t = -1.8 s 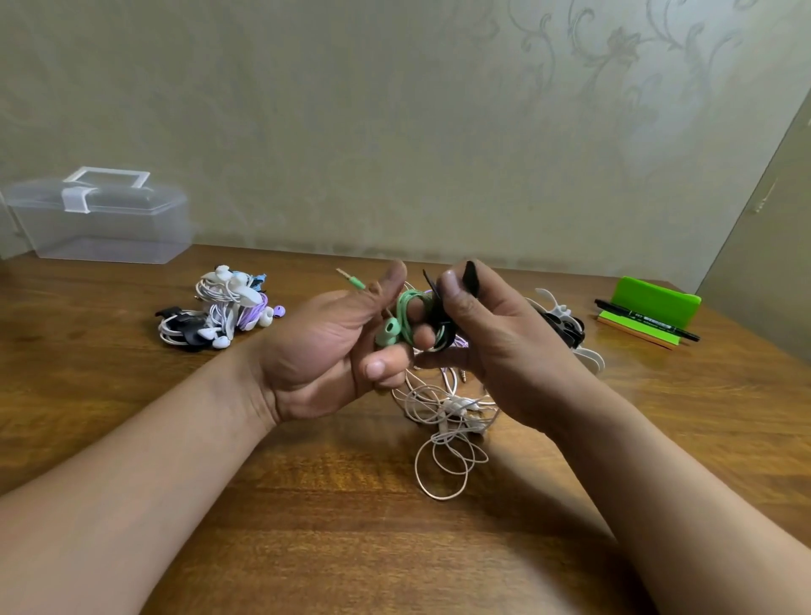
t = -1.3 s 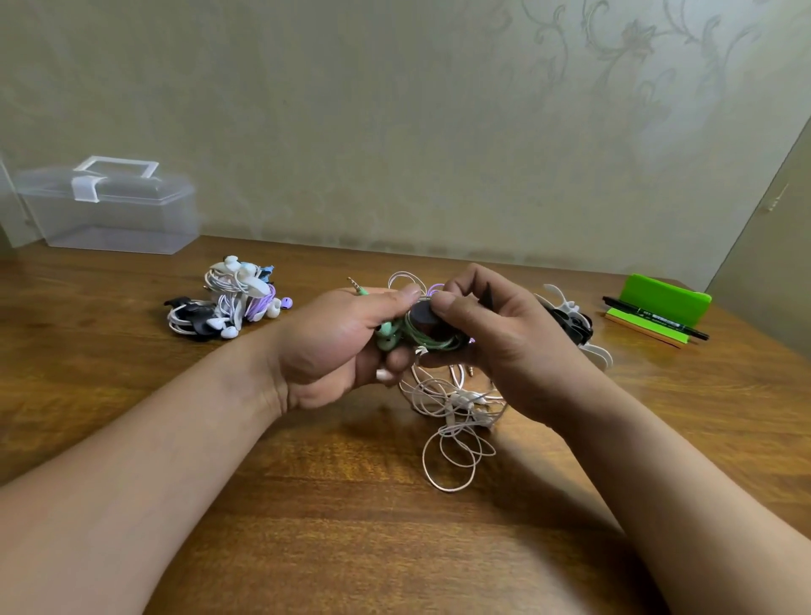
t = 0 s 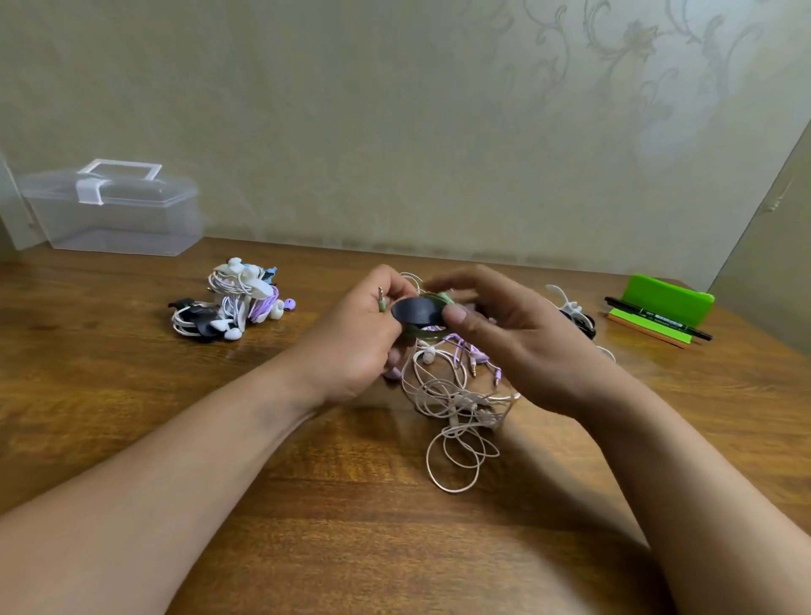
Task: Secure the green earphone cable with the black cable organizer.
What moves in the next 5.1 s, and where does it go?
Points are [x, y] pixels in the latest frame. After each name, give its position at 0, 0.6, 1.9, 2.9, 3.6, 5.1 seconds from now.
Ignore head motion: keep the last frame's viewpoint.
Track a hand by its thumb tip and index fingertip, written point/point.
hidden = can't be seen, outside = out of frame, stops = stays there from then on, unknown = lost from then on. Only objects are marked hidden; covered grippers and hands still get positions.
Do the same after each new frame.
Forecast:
green earphones: [424, 322] [452, 288] [433, 335] [454, 299] [440, 288] [426, 288]
black cable organizer: [421, 311] [457, 295] [424, 309] [443, 265] [438, 259] [428, 291]
left hand: [395, 313]/[415, 307] [430, 278]/[439, 295] [433, 302]/[443, 292] [450, 320]/[451, 325] [452, 309]/[433, 310] [431, 302]/[453, 302]
right hand: [445, 314]/[431, 294] [467, 273]/[443, 286] [445, 304]/[436, 312] [467, 283]/[445, 263] [453, 282]/[446, 273] [459, 282]/[464, 293]

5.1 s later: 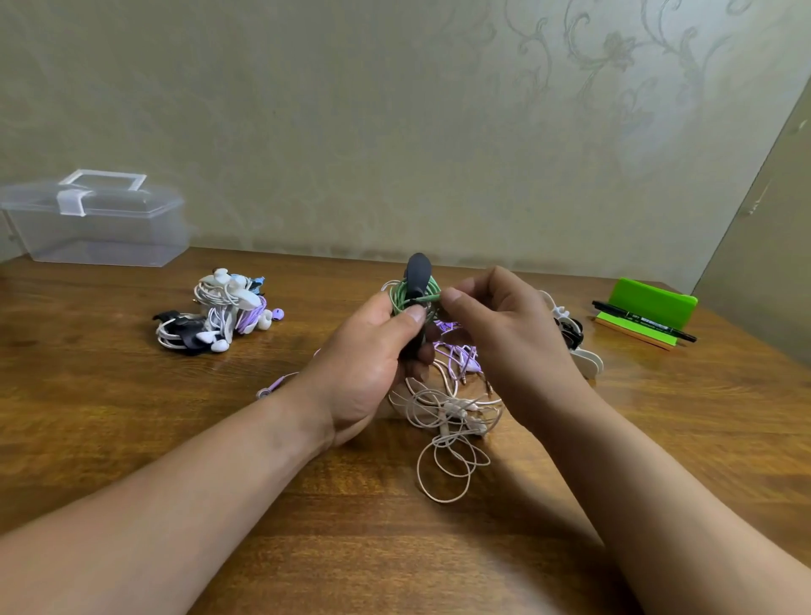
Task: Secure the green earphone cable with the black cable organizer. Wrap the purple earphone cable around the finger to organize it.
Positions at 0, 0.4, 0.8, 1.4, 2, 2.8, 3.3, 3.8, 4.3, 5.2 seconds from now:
green earphones: [413, 297] [411, 297] [406, 301] [390, 311] [393, 299] [359, 340] [266, 323] [267, 338] hidden hidden
black cable organizer: [416, 299] [412, 301] [414, 299] [393, 305] [405, 309] [383, 323] [259, 318] [270, 321] hidden hidden
purple earphones: [279, 383] [279, 383] [279, 383] [279, 383] [279, 383] [279, 383] [279, 383] [279, 383] [279, 383] [332, 278]
left hand: [419, 310]/[440, 311] [427, 317]/[439, 309] [421, 318]/[433, 314] [400, 295]/[406, 315] [396, 300]/[426, 317] [372, 319]/[395, 323] [266, 300]/[278, 308] [254, 286]/[281, 282] [320, 319]/[336, 316] [338, 277]/[342, 281]
right hand: [446, 290]/[451, 302] [436, 309]/[440, 326] [429, 317]/[423, 340] [424, 300]/[433, 310] [417, 315]/[435, 318] [400, 314]/[406, 304] [361, 296]/[355, 297] [371, 296]/[363, 298] [425, 262]/[421, 273] [433, 280]/[427, 292]

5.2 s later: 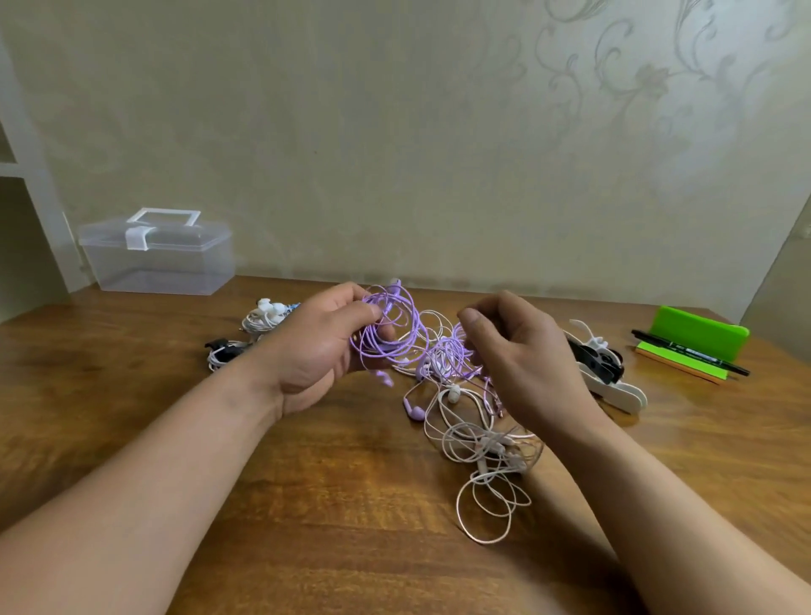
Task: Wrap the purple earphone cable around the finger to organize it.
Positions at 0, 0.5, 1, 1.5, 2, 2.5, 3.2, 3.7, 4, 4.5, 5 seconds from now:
purple earphones: [387, 327] [437, 352] [418, 317] [372, 303] [382, 323] [418, 332] [450, 350] [380, 316] [375, 315] [379, 316] [415, 335]
left hand: [378, 310]/[382, 314] [437, 339]/[440, 343] [405, 334]/[428, 315] [380, 302]/[398, 289] [360, 264]/[434, 321] [407, 314]/[398, 321] [446, 349]/[448, 356] [378, 298]/[389, 318] [379, 297]/[379, 318] [386, 295]/[384, 323] [411, 311]/[407, 339]
right hand: [470, 314]/[464, 326] [460, 317]/[444, 326] [469, 327]/[447, 319] [465, 312]/[456, 340] [551, 278]/[565, 301] [442, 355]/[444, 369] [465, 325]/[472, 336] [519, 286]/[556, 329] [472, 359]/[461, 361] [473, 440]/[462, 453] [442, 358]/[458, 386]

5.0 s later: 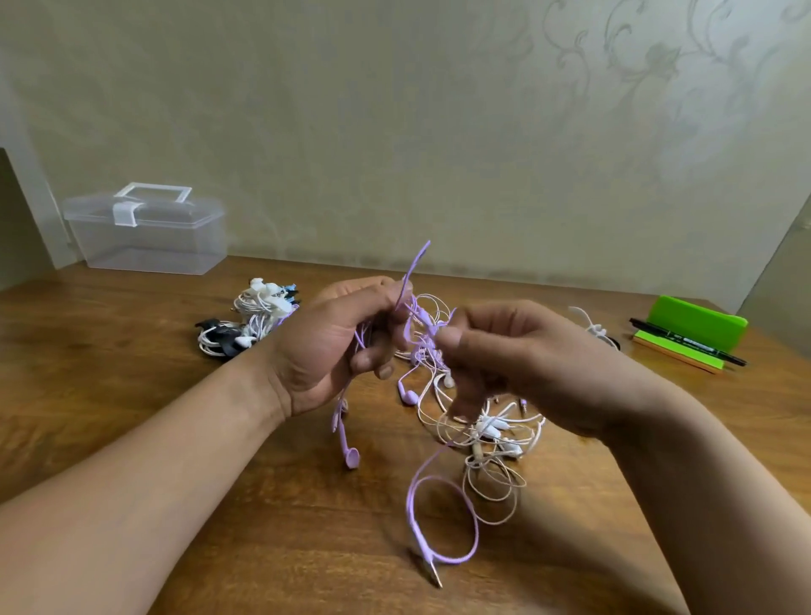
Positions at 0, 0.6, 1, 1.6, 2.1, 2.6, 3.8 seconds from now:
purple earphones: [412, 317] [385, 317] [363, 306] [395, 337] [476, 244] [432, 318] [448, 349]
left hand: [409, 292]/[404, 321] [353, 255]/[346, 281] [359, 243]/[368, 279] [420, 288]/[420, 321] [383, 273]/[349, 299] [426, 302]/[417, 339] [424, 347]/[435, 373]
right hand: [440, 340]/[456, 370] [476, 301]/[505, 310] [461, 365]/[444, 387] [405, 360]/[406, 382] [527, 284]/[536, 296] [451, 306]/[446, 321] [511, 261]/[502, 262]

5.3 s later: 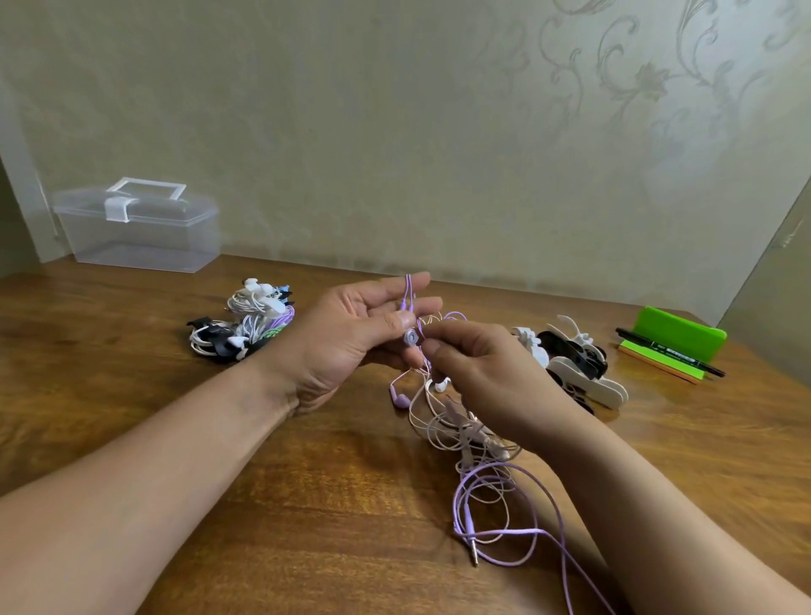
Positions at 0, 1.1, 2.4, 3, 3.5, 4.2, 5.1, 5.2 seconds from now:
purple earphones: [411, 311] [423, 317] [432, 354] [397, 293] [415, 320] [458, 367] [422, 350] [429, 352]
left hand: [412, 322]/[428, 284] [421, 329]/[457, 297] [430, 377]/[466, 374] [394, 290]/[414, 265] [405, 338]/[426, 290] [446, 392]/[475, 399] [426, 369]/[452, 356] [425, 368]/[444, 373]
right hand: [429, 343]/[414, 358] [441, 321]/[431, 340] [467, 327]/[464, 325] [419, 343]/[401, 354] [421, 360]/[418, 376] [448, 332]/[455, 340] [440, 333]/[444, 335] [446, 327]/[449, 329]

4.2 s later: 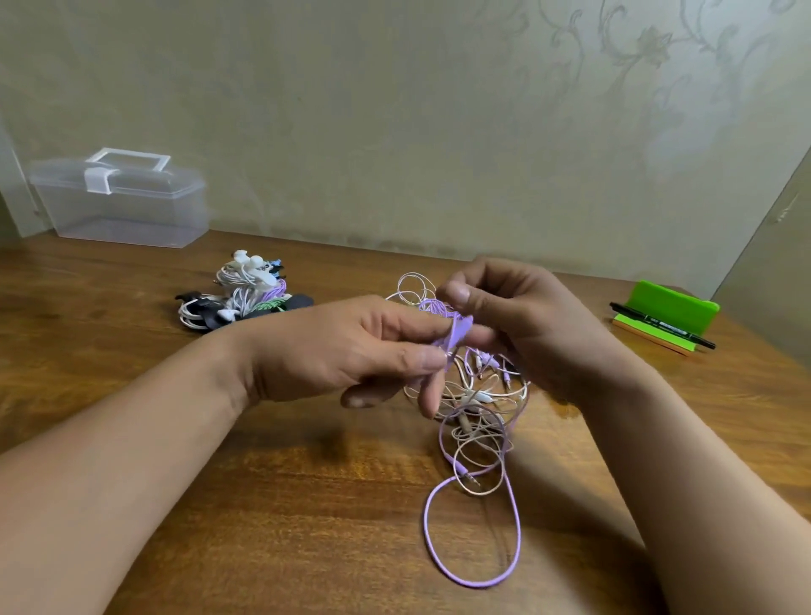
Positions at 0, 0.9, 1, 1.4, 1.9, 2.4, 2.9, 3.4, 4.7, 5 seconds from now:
purple earphones: [455, 334] [418, 319] [425, 320] [403, 248] [420, 288] [424, 260] [408, 254] [407, 273] [420, 315] [439, 325]
left hand: [442, 358]/[471, 366] [422, 337]/[448, 325] [421, 336]/[441, 342] [406, 264]/[434, 227] [415, 314]/[437, 276] [419, 277]/[463, 246] [408, 265]/[426, 229] [396, 286]/[419, 243] [412, 332]/[438, 332] [425, 342]/[471, 327]
right hand: [445, 299]/[451, 307] [436, 301]/[440, 303] [442, 294]/[445, 297] [424, 297]/[398, 295] [430, 316]/[438, 331] [443, 285]/[430, 298] [414, 321]/[405, 338] [428, 310]/[427, 322] [449, 297]/[438, 299] [451, 282]/[446, 294]

